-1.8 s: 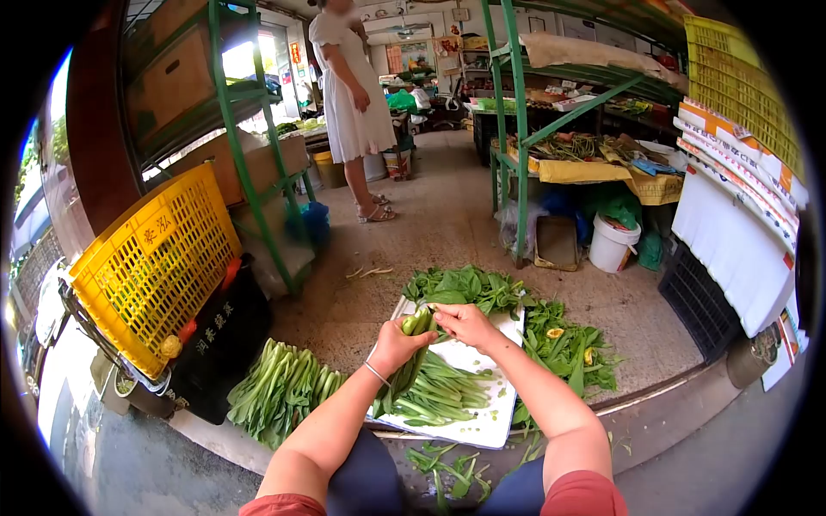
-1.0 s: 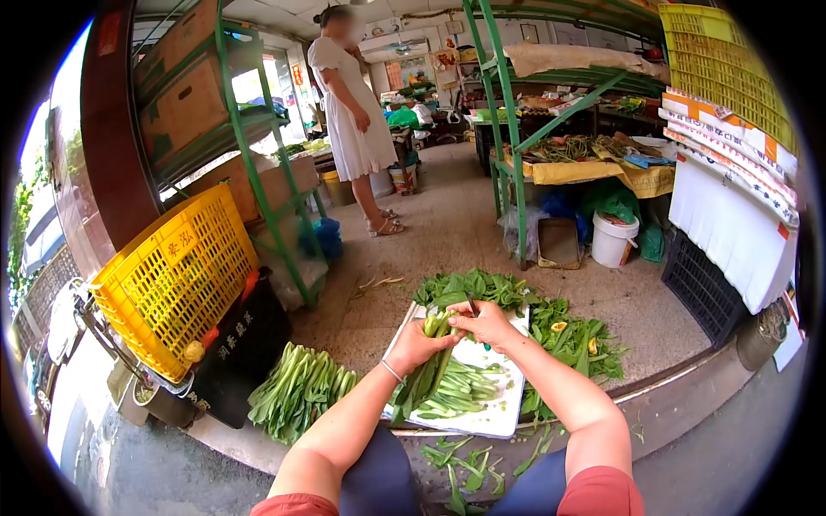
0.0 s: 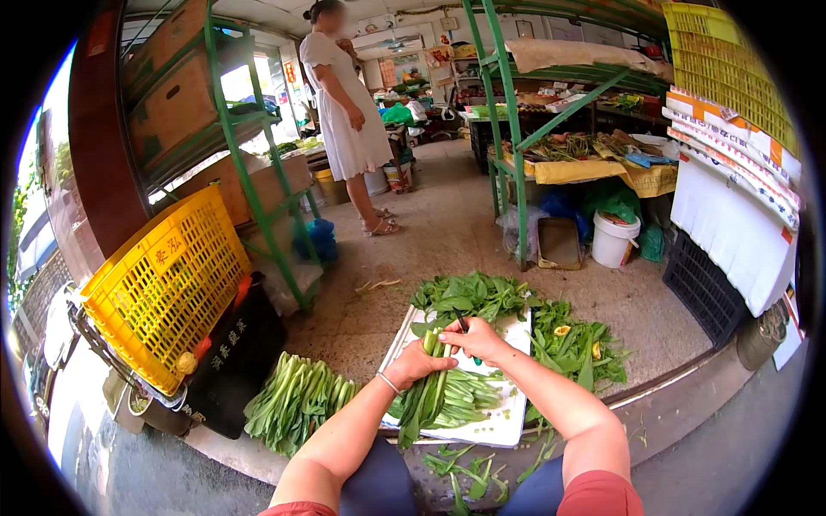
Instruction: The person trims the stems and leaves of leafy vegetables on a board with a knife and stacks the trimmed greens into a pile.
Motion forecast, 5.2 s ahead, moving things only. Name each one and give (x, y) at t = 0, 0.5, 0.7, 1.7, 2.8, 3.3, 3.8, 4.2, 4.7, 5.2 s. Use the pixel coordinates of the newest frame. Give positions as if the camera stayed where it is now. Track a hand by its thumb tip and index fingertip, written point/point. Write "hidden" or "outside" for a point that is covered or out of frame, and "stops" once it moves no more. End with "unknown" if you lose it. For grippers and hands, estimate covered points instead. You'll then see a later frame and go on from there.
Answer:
small knife with green handle: (466, 332) hidden hidden (495, 337) hidden (358, 397) (320, 417) hidden hidden hidden
bunch of leafy green stalks: (426, 383) (425, 381) (424, 358) (289, 398) (277, 396) stops
small withered brown leaf: hidden hidden hidden hidden (313, 429) (313, 429) (313, 429) (312, 430) (317, 428) (354, 434)
left hand: (456, 363)/(453, 351) (449, 356)/(451, 345) (445, 352)/(422, 327) (313, 390)/(277, 360) (293, 375)/(270, 350) (310, 405)/(290, 368) stops
right hand: (441, 336)/(445, 339) (421, 340)/(435, 334) (431, 319)/(445, 325) (475, 329)/(479, 336) (473, 381)/(475, 376) (345, 410)/(346, 411) (309, 427)/(319, 428) (312, 424)/(317, 426) (312, 425)/(316, 426) (355, 448)/(360, 447)

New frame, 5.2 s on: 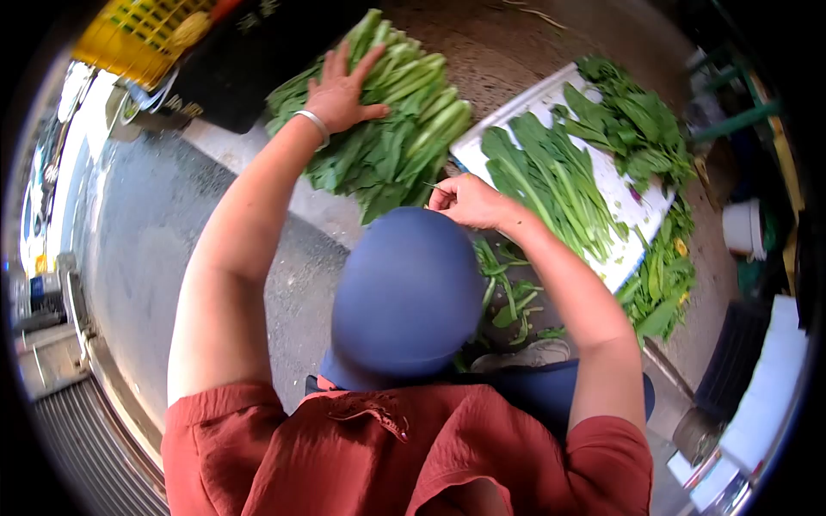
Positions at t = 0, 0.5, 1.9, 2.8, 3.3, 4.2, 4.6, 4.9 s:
bunch of leafy green stalks: hidden hidden hidden hidden hidden (617, 192) (569, 117) (550, 115)
left hand: (383, 108)/(382, 46) (393, 77)/(391, 23) unknown
right hand: (432, 217)/(438, 216) (668, 261)/(668, 261) (667, 273)/(665, 274) (619, 210)/(619, 209) (653, 173)/(651, 179) (686, 196)/(670, 178) (621, 230)/(631, 221) (584, 232)/(594, 218)

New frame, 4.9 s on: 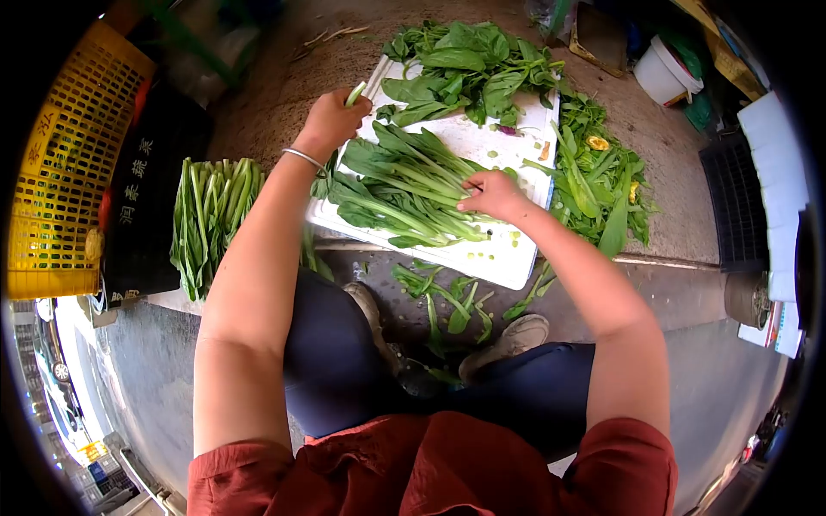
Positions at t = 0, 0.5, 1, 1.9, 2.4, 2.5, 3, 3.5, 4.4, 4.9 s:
small knife with green handle: hidden hidden (488, 93) (482, 98) (507, 113) (506, 116) (499, 116) (522, 136) (479, 65) (490, 73)
bunch of leafy green stalks: (333, 144) (422, 171) (407, 116) (397, 95) (403, 109) (405, 112) (398, 118) (398, 134) (409, 138) (412, 148)
left hand: (370, 103)/(364, 112) (416, 190)/(425, 151) (436, 102)/(425, 79) (426, 71)/(413, 43) (435, 98)/(425, 72) (437, 102)/(429, 77) (434, 109)/(428, 86) (437, 131)/(434, 107) (450, 106)/(445, 80) (453, 108)/(436, 83)
right hand: (458, 209)/(467, 187) (467, 200)/(476, 189) (447, 90)/(454, 97) (466, 42)/(456, 34) (459, 58)/(435, 48) (462, 59)/(441, 54) (457, 59)/(436, 50) (487, 77)/(477, 81) (435, 68)/(440, 71) (445, 65)/(453, 79)

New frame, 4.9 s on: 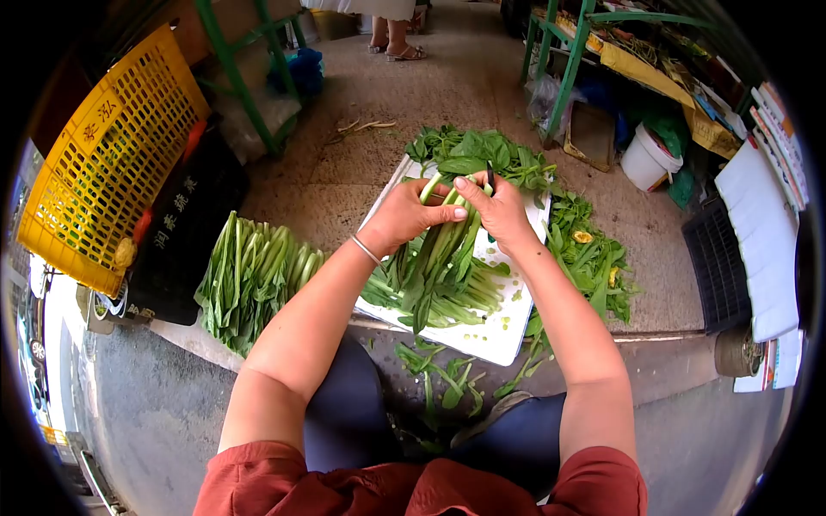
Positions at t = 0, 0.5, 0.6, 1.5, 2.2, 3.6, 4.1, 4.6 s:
small knife with green handle: (490, 188) (490, 201) (505, 199) hidden (495, 237) (506, 234) (503, 198) (488, 194)
bunch of leafy green stalks: (430, 243) (423, 250) (404, 235) (432, 230) (406, 240) (410, 249) (419, 252) (429, 256)
left hand: (462, 215)/(451, 192) (456, 239)/(445, 228) (433, 216)/(425, 210) (449, 224)/(444, 200) (445, 223)/(438, 206) (449, 229)/(452, 211) (453, 227)/(461, 208) (455, 222)/(459, 205)
right hand: (459, 183)/(464, 191) (454, 198)/(453, 193) (473, 208)/(479, 207) (485, 218)/(491, 217) (473, 192)/(461, 200) (478, 189)/(461, 184) (476, 191)/(467, 189) (455, 195)/(463, 194)

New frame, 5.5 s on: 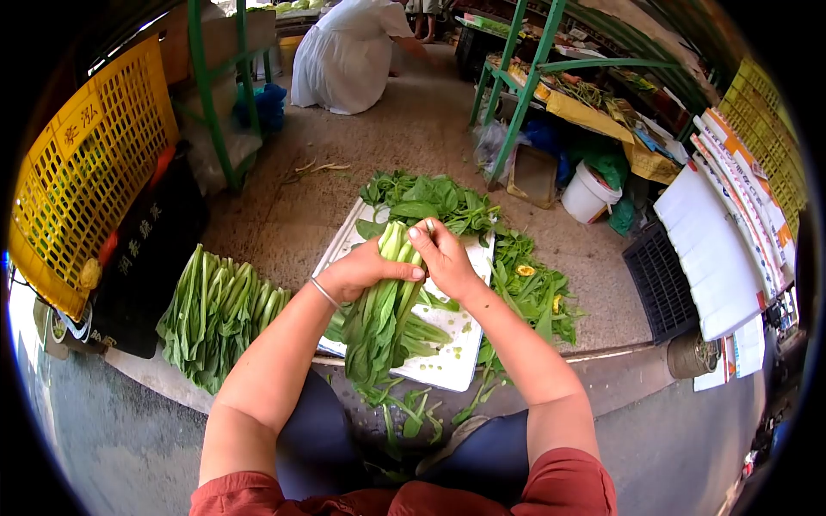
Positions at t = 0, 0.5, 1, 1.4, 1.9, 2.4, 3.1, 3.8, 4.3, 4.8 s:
small knife with green handle: (431, 232) (436, 239) (435, 241) (445, 237) (465, 216) hidden hidden (439, 272) hidden hidden
bunch of leafy green stalks: (383, 301) (382, 319) (388, 325) (394, 325) (396, 282) (371, 261) (342, 258) (139, 281) (205, 301) (205, 306)
left hand: (423, 272)/(424, 251) (423, 289)/(430, 254) (420, 293)/(433, 264) (428, 288)/(441, 259) (435, 284)/(417, 226) (382, 231)/(371, 212) (340, 212)/(343, 216) (179, 271)/(160, 235) (230, 297)/(192, 252) (229, 302)/(188, 255)
right hand: (412, 234)/(415, 240) (401, 244)/(396, 244) (397, 250)/(402, 253) (406, 244)/(407, 248) (433, 211)/(437, 218) (400, 244)/(419, 214) (362, 309)/(371, 257) (416, 277)/(415, 272) (404, 290)/(407, 287) (396, 308)/(402, 301)

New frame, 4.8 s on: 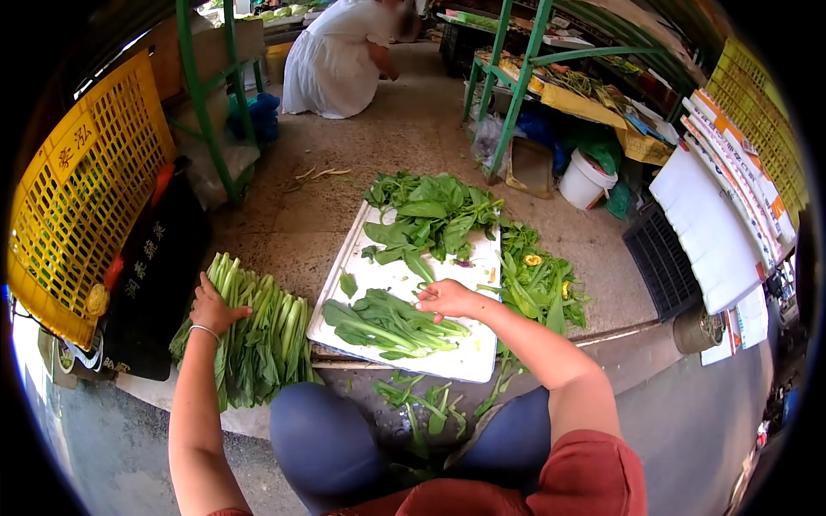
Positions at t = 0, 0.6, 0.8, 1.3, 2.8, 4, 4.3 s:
small bunch of leafy green stalks: (403, 316) (403, 316) (403, 316) (402, 316) (415, 280) (433, 279) (433, 279)
left hand: (247, 316)/(199, 272) (232, 309)/(191, 266) (235, 312)/(192, 255) (242, 317)/(197, 258) (196, 256)/(189, 278) (186, 263)/(186, 285) (180, 262)/(181, 282)
right hand: (416, 307)/(420, 300) (452, 319)/(456, 312) (448, 335)/(453, 324) (455, 339)/(460, 322) (471, 270)/(473, 274) (483, 269)/(485, 273) (483, 268)/(484, 272)

